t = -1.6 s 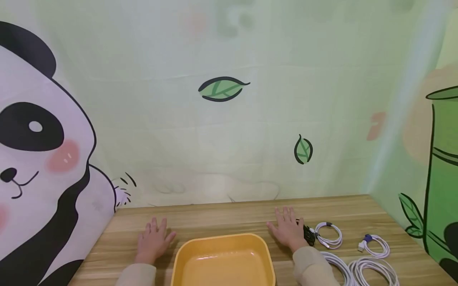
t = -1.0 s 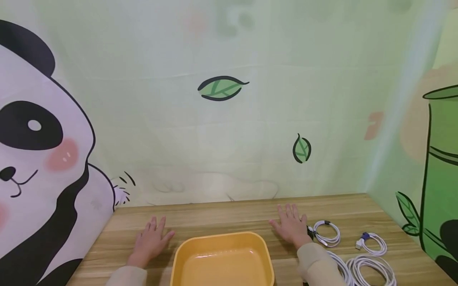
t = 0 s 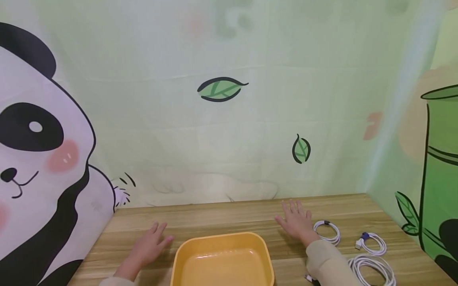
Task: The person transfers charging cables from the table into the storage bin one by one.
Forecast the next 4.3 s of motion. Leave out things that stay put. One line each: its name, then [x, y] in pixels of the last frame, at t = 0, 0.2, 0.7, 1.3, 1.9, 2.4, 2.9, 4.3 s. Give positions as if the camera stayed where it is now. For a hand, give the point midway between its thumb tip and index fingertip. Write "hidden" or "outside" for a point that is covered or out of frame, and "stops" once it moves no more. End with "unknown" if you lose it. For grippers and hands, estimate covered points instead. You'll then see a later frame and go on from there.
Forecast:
left hand: [172, 223] [173, 225] [176, 235] [180, 239] [181, 243] stops

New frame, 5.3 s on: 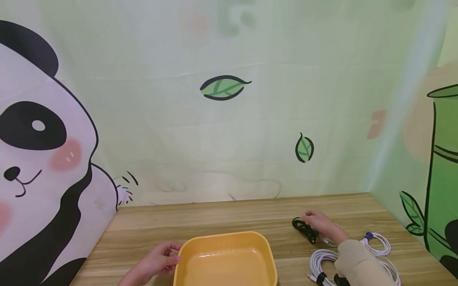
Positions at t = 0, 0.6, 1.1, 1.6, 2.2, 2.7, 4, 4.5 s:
right hand: [294, 210] [297, 215] [298, 217] [297, 220] stops

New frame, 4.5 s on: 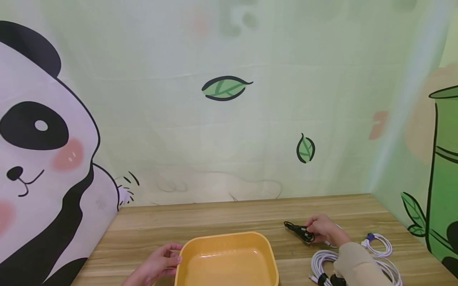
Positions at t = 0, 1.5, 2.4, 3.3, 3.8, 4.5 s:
bundled black charging cable: [300, 232] [290, 223] [280, 222] [268, 223] [265, 225] [258, 231]
right hand: [298, 224] [288, 215] [279, 213] [269, 213] [265, 216] [260, 220]

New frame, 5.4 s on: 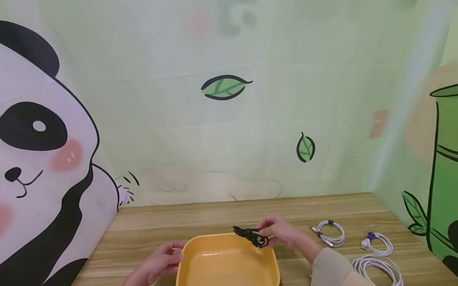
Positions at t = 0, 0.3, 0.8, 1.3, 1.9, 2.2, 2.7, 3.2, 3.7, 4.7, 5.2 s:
bundled black charging cable: [251, 236] [247, 240] [243, 245] [238, 253] [229, 263] [227, 267] [222, 274] [216, 279] [211, 283] [211, 285] hidden
right hand: [253, 224] [250, 227] [245, 232] [240, 239] [234, 247] [231, 251] [227, 258] [222, 263] [218, 268] [213, 274] [212, 275]

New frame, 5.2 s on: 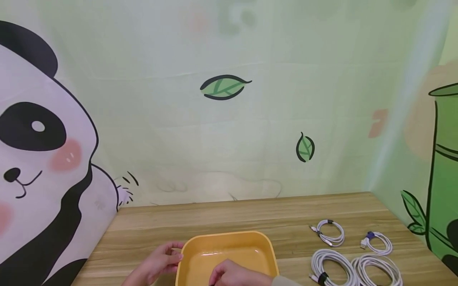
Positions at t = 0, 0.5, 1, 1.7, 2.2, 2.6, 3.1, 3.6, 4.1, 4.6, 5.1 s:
right hand: [212, 275] [211, 275] [211, 272] [217, 262] [222, 254] [226, 249] [232, 243] [238, 237] [246, 233] [255, 229] [267, 226]

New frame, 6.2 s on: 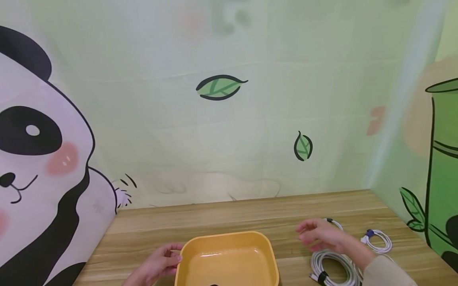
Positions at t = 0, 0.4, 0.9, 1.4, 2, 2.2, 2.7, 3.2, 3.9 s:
right hand: [289, 226] [294, 227] [302, 229] [309, 228] [317, 227] [319, 227] [322, 231] [322, 235] [322, 240]

